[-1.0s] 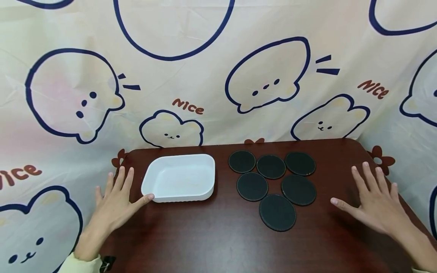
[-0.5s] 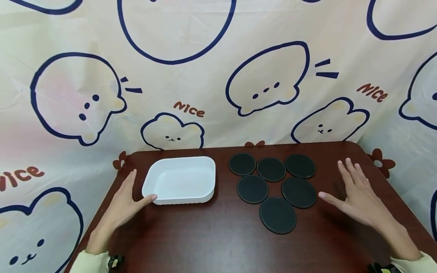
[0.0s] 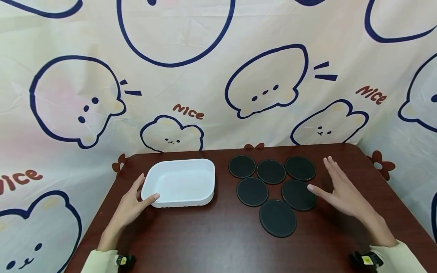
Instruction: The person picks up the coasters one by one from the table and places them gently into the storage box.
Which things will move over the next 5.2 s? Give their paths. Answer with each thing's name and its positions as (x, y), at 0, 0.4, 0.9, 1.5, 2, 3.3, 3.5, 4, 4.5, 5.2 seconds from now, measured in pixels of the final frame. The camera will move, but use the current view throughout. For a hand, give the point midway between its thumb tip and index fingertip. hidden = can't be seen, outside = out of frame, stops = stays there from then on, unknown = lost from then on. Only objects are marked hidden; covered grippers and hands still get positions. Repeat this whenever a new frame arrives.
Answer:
left hand: (146, 185) (149, 188) (149, 189) (150, 196) stops
right hand: (313, 172) (310, 168) (309, 166) (306, 162) (304, 161) (296, 163) (298, 161) (302, 159) (305, 160) (297, 156)

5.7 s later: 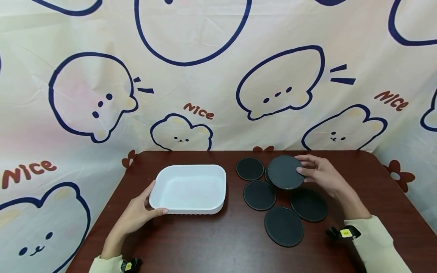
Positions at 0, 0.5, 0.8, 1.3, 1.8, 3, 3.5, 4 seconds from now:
round black coaster: (286, 172) (264, 176) (248, 179) (229, 180) (216, 182) (199, 186) (204, 194) (204, 193)
right hand: (292, 163) (270, 166) (253, 168) (235, 170) (222, 172) (203, 176) (202, 174) (210, 172)

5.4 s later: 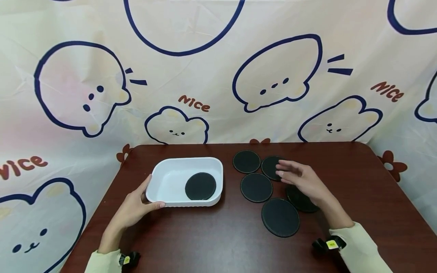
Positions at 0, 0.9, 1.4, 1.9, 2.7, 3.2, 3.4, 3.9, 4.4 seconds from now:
round black coaster: (304, 197) (304, 197) (304, 197) (304, 195) (309, 195) (311, 196) (312, 193) (308, 191) (306, 188)
right hand: (275, 167) (308, 174) (303, 180) (299, 189) (306, 185) (310, 184) (312, 182) (312, 178) (311, 175)

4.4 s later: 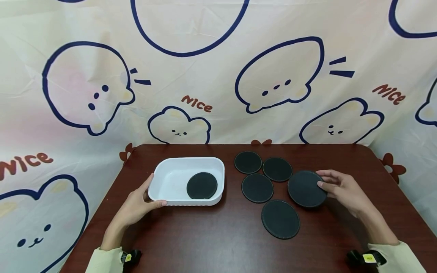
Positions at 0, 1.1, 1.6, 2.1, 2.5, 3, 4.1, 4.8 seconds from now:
round black coaster: (307, 189) (276, 187) (258, 183) (243, 179) (229, 177) (216, 178) (198, 181) (202, 185)
right hand: (312, 176) (281, 176) (263, 171) (249, 167) (236, 165) (222, 167) (202, 169) (201, 169)

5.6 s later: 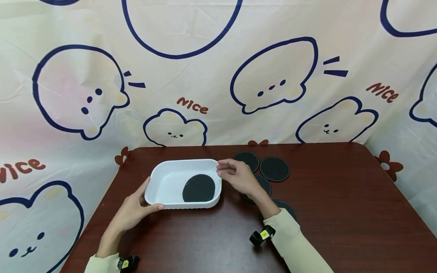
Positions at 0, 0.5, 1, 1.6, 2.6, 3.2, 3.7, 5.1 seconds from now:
right hand: (213, 168) (237, 162) (266, 157) (282, 151) (274, 165) (281, 161) (281, 158) (270, 158)

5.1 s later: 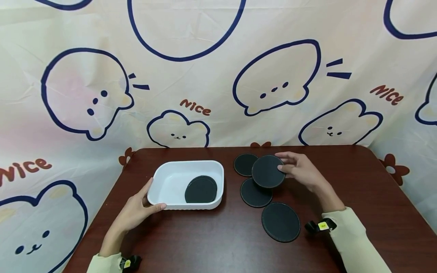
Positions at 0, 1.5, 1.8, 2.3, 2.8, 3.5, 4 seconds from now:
round black coaster: (269, 171) (240, 179) (235, 179) (224, 180) (214, 181) (202, 182) (194, 183)
right hand: (272, 160) (245, 168) (240, 169) (229, 169) (221, 170) (207, 171) (199, 172)

